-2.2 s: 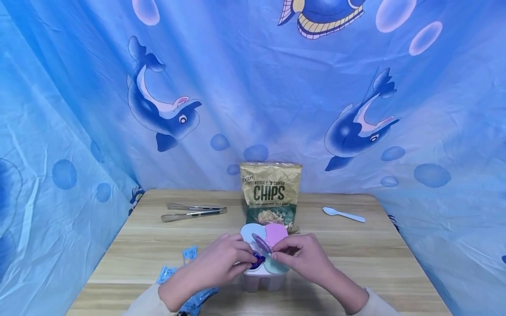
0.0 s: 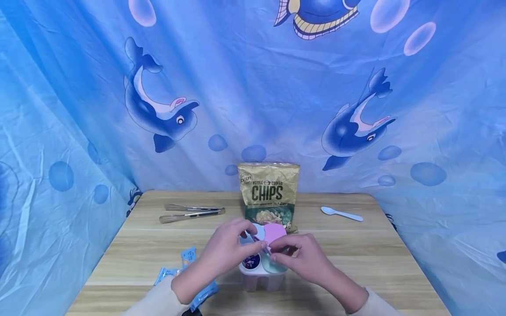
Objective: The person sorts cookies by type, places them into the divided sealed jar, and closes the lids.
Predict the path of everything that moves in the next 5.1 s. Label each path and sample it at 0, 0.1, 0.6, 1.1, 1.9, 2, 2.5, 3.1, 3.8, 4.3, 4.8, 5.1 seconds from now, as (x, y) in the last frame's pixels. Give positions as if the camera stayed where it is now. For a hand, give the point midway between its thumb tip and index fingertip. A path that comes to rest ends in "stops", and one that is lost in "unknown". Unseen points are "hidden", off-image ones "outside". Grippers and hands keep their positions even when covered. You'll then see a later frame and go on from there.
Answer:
left hand: (257, 243) (256, 245) (243, 260) (242, 254) (241, 247) (240, 246) (233, 256) (226, 229) (223, 243) (227, 252) (236, 253) (242, 253)
right hand: (265, 255) (266, 255) (271, 258) (273, 256) (274, 246) (274, 247) (282, 235) (287, 282) (292, 247) (291, 230) (284, 237) (280, 237)

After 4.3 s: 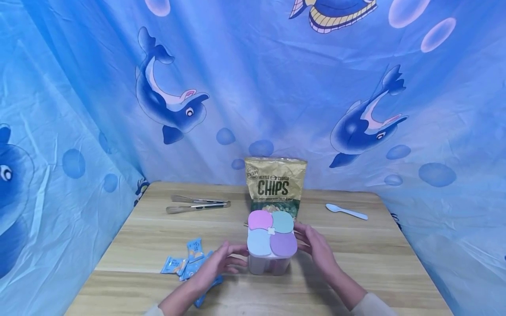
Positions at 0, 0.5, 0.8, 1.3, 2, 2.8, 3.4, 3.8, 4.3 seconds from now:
left hand: (233, 245) (243, 246) (249, 246) (252, 247) (250, 248) (256, 234) (259, 223) stops
right hand: (297, 226) (291, 232) (286, 232) (283, 235) (284, 235) (283, 237) (282, 236) (283, 235) (279, 237)

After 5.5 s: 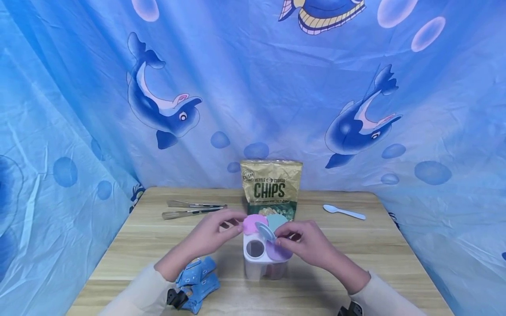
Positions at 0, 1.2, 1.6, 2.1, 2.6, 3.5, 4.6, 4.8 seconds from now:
blue cookie packet: hidden (192, 255) (191, 257) (189, 255) (189, 254) (225, 235) (256, 245) (257, 247)
left hand: (240, 224) (188, 255) (187, 258) (186, 255) (184, 252) (214, 232) (251, 246) (252, 246)

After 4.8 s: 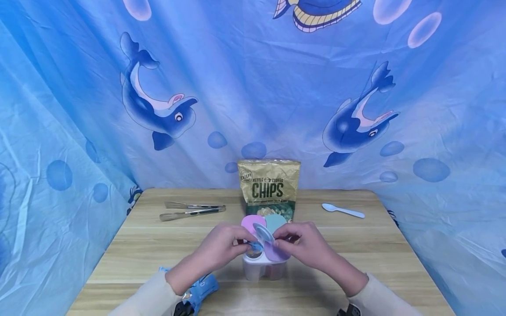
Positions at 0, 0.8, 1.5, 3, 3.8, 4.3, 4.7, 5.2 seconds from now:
blue cookie packet: (166, 277) (166, 277) (166, 277) (168, 271) (166, 269) (171, 257) (194, 243) (233, 234)
left hand: (250, 247) (252, 254) (193, 247) (163, 271) (160, 271) (165, 257) (189, 244) (228, 234)

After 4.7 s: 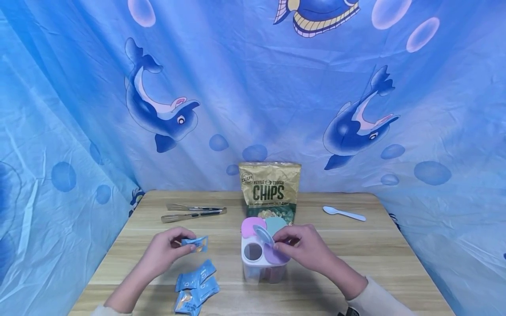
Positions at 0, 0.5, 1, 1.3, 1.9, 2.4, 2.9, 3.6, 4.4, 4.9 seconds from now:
blue cookie packet: (195, 244) (234, 235) (251, 242) (254, 245) (254, 250) (254, 250) hidden hidden hidden hidden
left hand: (190, 245) (229, 236) (247, 242) (251, 246) (252, 252) (252, 252) (252, 259) (224, 249) (187, 271) (182, 284)

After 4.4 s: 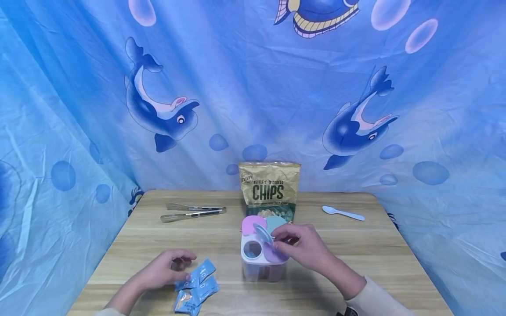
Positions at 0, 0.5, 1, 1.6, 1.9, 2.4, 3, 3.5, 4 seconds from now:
blue cookie packet: (188, 280) (189, 279) (186, 272) (195, 257) (206, 247) (240, 239) (254, 247) (254, 250) (255, 253)
left hand: (187, 271) (181, 283) (180, 275) (184, 254) (196, 244) (228, 236) (245, 245) (249, 249) (254, 254)

